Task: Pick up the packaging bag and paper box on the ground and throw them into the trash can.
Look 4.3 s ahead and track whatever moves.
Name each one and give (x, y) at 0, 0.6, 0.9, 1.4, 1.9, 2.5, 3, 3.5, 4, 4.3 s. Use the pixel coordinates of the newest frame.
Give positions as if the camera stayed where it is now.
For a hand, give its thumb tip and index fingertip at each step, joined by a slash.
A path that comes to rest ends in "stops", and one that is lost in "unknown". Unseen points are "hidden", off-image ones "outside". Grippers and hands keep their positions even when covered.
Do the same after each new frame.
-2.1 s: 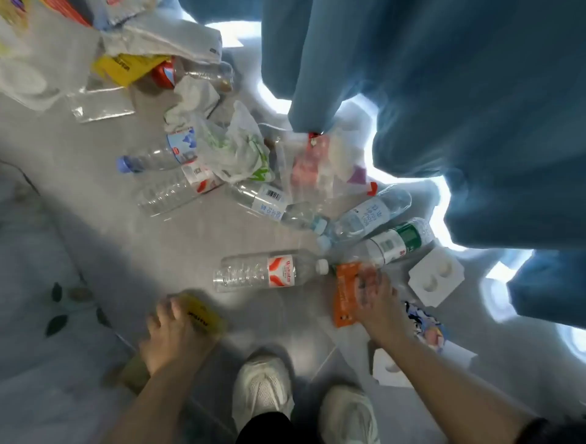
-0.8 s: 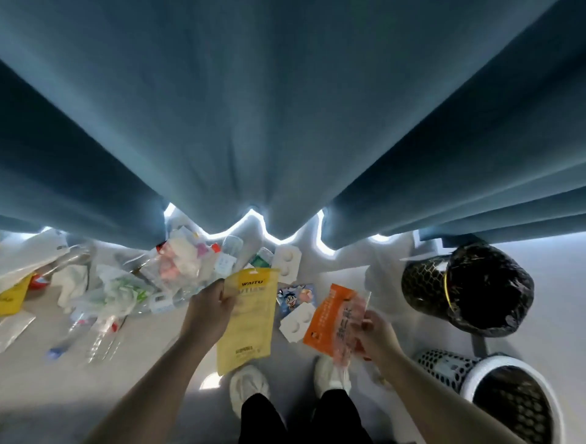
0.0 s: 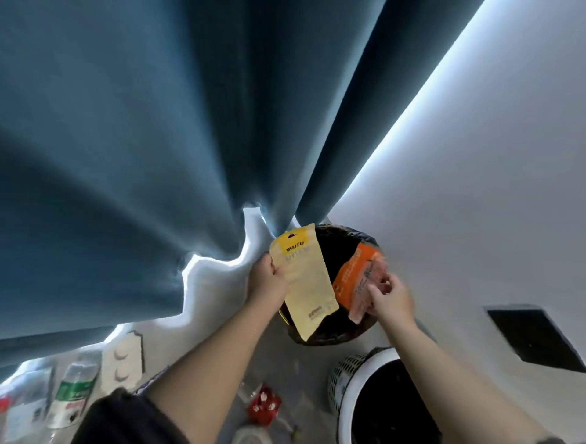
orange snack packet: (360, 279) (351, 288) (347, 292) (340, 298) stops
trash can with black liner: (334, 284) (323, 288) (328, 286) (315, 293) (315, 291) (320, 291) (322, 290) (324, 288) (336, 271) (336, 271)
left hand: (280, 267)/(286, 261) (284, 290)/(296, 279) (287, 287)/(291, 289) (218, 316)/(236, 314) (260, 261)/(256, 266) (260, 265)/(264, 273) (264, 259)/(268, 267) (277, 261)/(277, 258) (203, 359)/(191, 341) outside/(129, 429)
right hand: (369, 284)/(372, 275) (334, 317)/(336, 308) (301, 333)/(307, 317) (313, 390)/(316, 379) (373, 322)/(365, 325) (371, 291)/(356, 290) (367, 302)/(363, 299) (376, 292)/(360, 297) (286, 370)/(304, 336) outside/(198, 399)

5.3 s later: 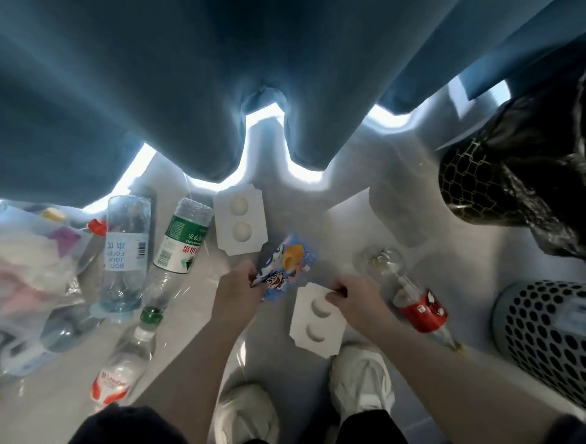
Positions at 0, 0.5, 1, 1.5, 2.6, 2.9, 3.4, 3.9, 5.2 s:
trash can with black liner: (526, 169) (526, 169) (526, 169) (526, 169) (526, 169) (526, 169) (526, 169) (526, 169) outside
blue cartoon snack wrapper: (284, 265) (399, 223) outside (584, 126) stops
white two-hole paper tray: (319, 320) (517, 269) outside outside hidden hidden hidden hidden hidden
white two-hole paper tray: (240, 219) (240, 219) (240, 219) (240, 219) (240, 219) (240, 219) (232, 243) (290, 257) outside
small translucent plastic sleeve: hidden hidden hidden hidden (238, 272) (241, 268) (235, 296) (222, 302) (564, 159)
small pink scrap: hidden hidden hidden (472, 273) (299, 296) (275, 277) hidden hidden hidden
left hand: (264, 282)/(256, 282) (379, 251)/(367, 244) outside (516, 179)/(503, 149) (243, 288)/(202, 258) (226, 268)/(212, 268) (208, 304)/(208, 303) (196, 335)/(190, 340) outside
right hand: (330, 294)/(334, 298) (581, 249)/(571, 259) outside outside (312, 291)/(310, 288) (290, 271)/(287, 274) (235, 244)/(238, 247) (300, 267)/(309, 265) outside

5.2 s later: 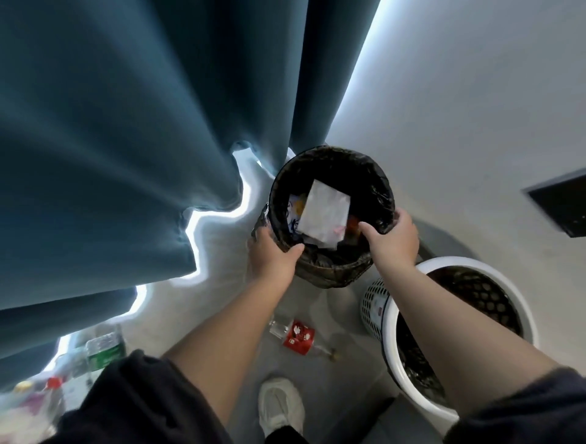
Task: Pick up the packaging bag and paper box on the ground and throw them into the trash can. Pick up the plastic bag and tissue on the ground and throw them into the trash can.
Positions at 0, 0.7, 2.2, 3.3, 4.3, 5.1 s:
white plastic bag with green print: outside outside outside (119, 391) (245, 231) (328, 213)
clear zip bag: (13, 433) (13, 433) (14, 435) (182, 345) (327, 212) (353, 210)
left hand: (301, 243)/(272, 231) outside/(68, 419) outside outside (240, 251)/(247, 225) (343, 249)/(326, 189)
right hand: (362, 221)/(393, 210) (163, 392)/(163, 332) outside (211, 365)/(153, 329) (315, 236)/(315, 215) (373, 241)/(374, 211)

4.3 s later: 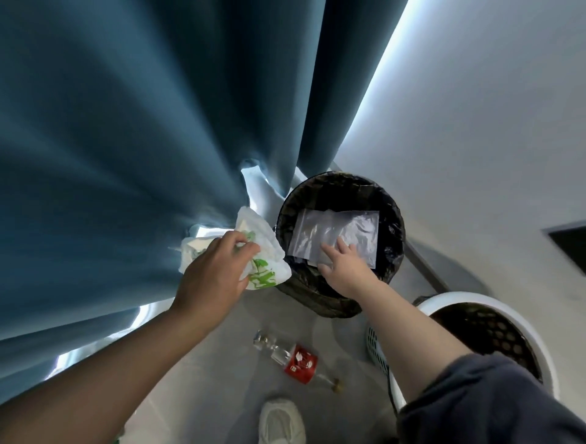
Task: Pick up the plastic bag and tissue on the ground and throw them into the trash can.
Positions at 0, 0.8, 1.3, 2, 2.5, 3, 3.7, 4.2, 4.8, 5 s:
white plastic bag with green print: (252, 252) (335, 244) stops
clear zip bag: (335, 236) (362, 236) (362, 236) hidden hidden hidden hidden hidden hidden hidden
white tissue with purple scrap: (11, 421) (11, 421) (11, 421) (11, 421) (11, 421) (10, 424) outside (57, 439) (387, 251) (410, 247)
small clear plastic bag: hidden hidden hidden hidden hidden (64, 424) outside (111, 427) (319, 267) (331, 224)
left hand: (245, 278)/(254, 251) (351, 279)/(335, 217) (193, 416)/(159, 339) outside outside outside outside outside (298, 255)/(305, 255) (321, 226)/(326, 227)
right hand: (322, 262)/(323, 240) (382, 273)/(383, 241) (254, 364)/(253, 311) outside outside (18, 424)/(16, 422) outside outside (408, 275)/(398, 281) (429, 270)/(419, 272)

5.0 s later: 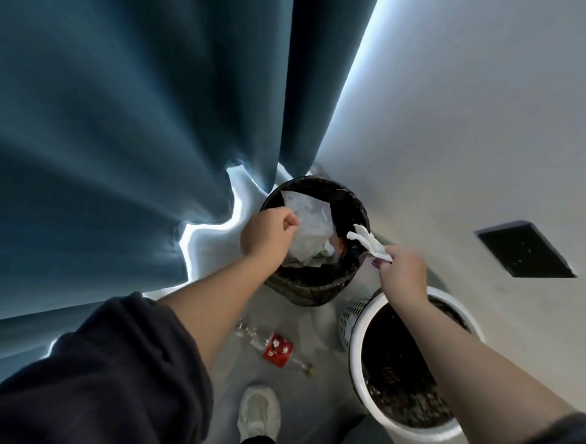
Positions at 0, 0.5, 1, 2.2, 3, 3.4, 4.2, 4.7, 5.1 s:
white tissue with purple scrap: (369, 244) (342, 234) (309, 227) hidden hidden hidden hidden hidden hidden
small clear plastic bag: (307, 222) (296, 237) (296, 237) hidden hidden hidden hidden hidden hidden
left hand: (294, 224)/(298, 224) (272, 253)/(273, 225) (221, 296)/(215, 254) outside outside outside outside outside outside
right hand: (384, 263)/(376, 264) (362, 247)/(350, 245) (298, 279)/(303, 239) outside outside outside outside outside outside

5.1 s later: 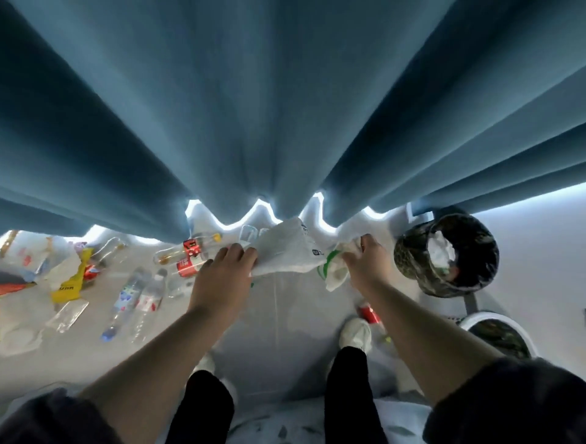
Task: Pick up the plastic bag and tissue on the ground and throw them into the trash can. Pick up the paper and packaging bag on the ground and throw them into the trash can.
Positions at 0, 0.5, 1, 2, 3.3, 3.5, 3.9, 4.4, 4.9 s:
white mailer bag: (286, 248) (505, 246) (487, 246) (481, 247) hidden hidden hidden hidden hidden
crumpled white tissue with green stripe: (338, 265) (518, 278) (492, 266) (495, 265) hidden hidden hidden hidden hidden
frosted plastic bag: (23, 311) (23, 311) (23, 311) (23, 311) (23, 311) (23, 311) (23, 311) (32, 294) (8, 301)
clear bag with white tissue: (60, 269) (60, 269) (60, 269) (60, 269) (60, 269) (60, 269) (60, 269) (59, 270) (49, 265)
left hand: (243, 287)/(248, 268) (458, 253)/(461, 244) (471, 262)/(457, 243) (397, 278)/(387, 251) outside (0, 335)/outside (44, 304)/(6, 296) (36, 306)/(23, 297) (2, 314)/outside
right hand: (346, 251)/(354, 243) (521, 279)/(523, 280) (480, 267)/(496, 257) (415, 279)/(420, 254) (49, 317)/(50, 283) (43, 307)/(48, 277) (67, 284)/(59, 258) (73, 263)/(64, 259) (72, 265)/(60, 258)

